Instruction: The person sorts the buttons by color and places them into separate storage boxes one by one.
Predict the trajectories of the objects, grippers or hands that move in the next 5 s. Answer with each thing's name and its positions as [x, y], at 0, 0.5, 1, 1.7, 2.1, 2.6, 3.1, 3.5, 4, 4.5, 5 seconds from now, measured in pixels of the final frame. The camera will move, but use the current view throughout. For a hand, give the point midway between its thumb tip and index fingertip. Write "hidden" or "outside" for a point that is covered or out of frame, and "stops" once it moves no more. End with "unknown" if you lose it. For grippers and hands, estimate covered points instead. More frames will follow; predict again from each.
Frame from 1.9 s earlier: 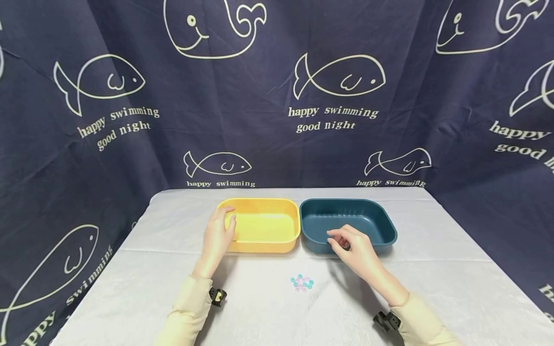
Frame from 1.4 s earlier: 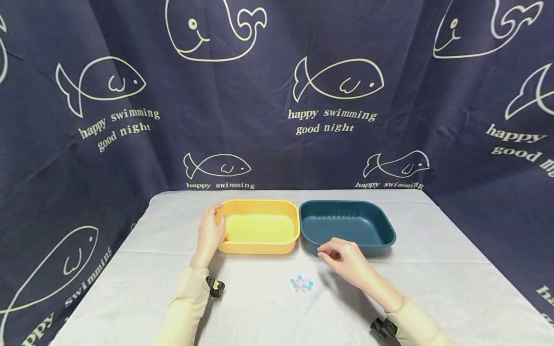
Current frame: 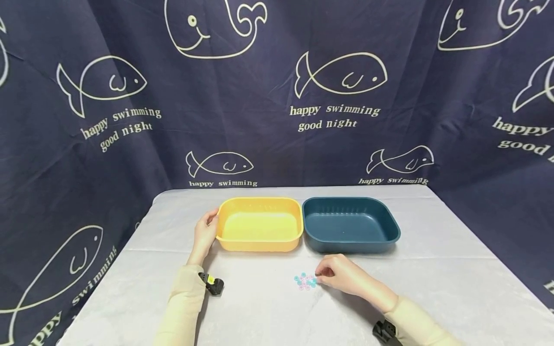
small blue button: [315, 281] [315, 282] [315, 282] [315, 282] [316, 281] [314, 275] [308, 265] [302, 259] [295, 251] [290, 241] [281, 233]
right hand: [322, 279] [322, 283] [322, 283] [324, 281] [325, 280] [324, 275] [318, 267] [310, 260] [302, 250] [296, 242] [289, 234]

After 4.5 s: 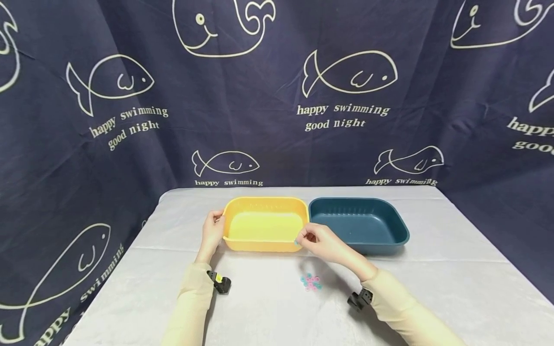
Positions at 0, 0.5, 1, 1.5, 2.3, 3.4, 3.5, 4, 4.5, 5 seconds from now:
small blue button: [297, 242] [288, 234] [284, 226] [280, 225] [275, 222] [273, 220] [273, 220] [273, 231] stops
right hand: [303, 243] [295, 235] [291, 228] [287, 227] [284, 225] stops

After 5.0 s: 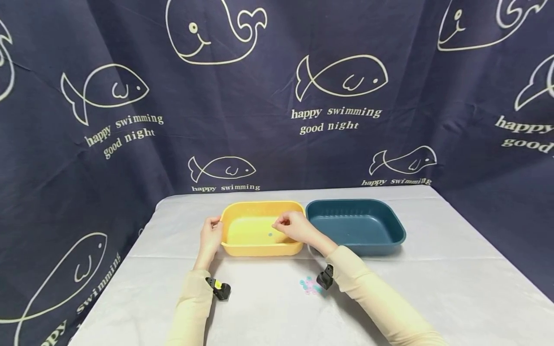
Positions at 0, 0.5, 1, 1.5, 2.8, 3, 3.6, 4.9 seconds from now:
right hand: [279, 228] [284, 231] [288, 237] [294, 243] [307, 265] [308, 268] [312, 274] [316, 278]

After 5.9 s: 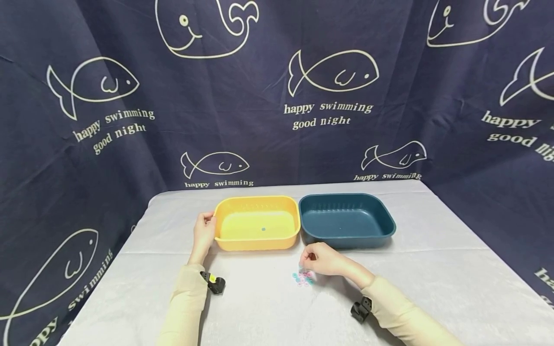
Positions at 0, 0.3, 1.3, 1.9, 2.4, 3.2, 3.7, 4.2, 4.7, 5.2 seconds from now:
small blue button: [300, 265] [300, 261] [290, 241] [286, 228] [279, 225] [274, 223] [272, 221] stops
right hand: [310, 266] [308, 262] [296, 242] [292, 229] [285, 226] [280, 223] [278, 222] stops

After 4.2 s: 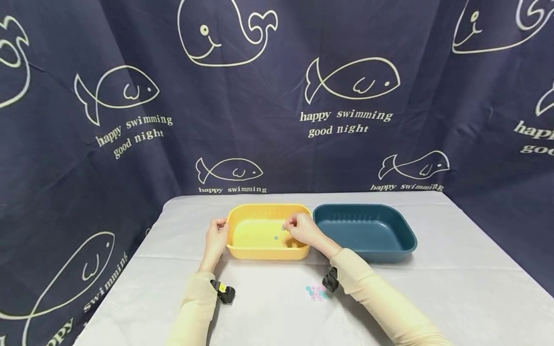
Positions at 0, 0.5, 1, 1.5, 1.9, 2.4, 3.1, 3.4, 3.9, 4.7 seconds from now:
right hand: [293, 230] [292, 230] [289, 229] [286, 228] [287, 229] [291, 230] [298, 242] [301, 249] [304, 261] [308, 274]

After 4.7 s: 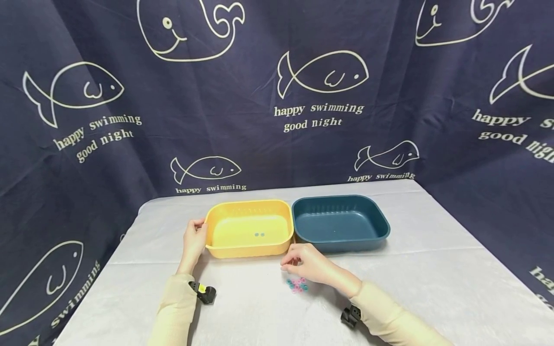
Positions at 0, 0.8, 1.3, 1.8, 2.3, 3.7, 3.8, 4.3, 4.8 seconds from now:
small blue button: [288, 282] [288, 282] [288, 284] [288, 283] [287, 280] [282, 248] [279, 244] [270, 228] [261, 223]
right hand: [287, 268] [290, 280] [292, 284] [293, 284] [294, 280] [285, 251] [284, 247] [274, 229] [266, 223]

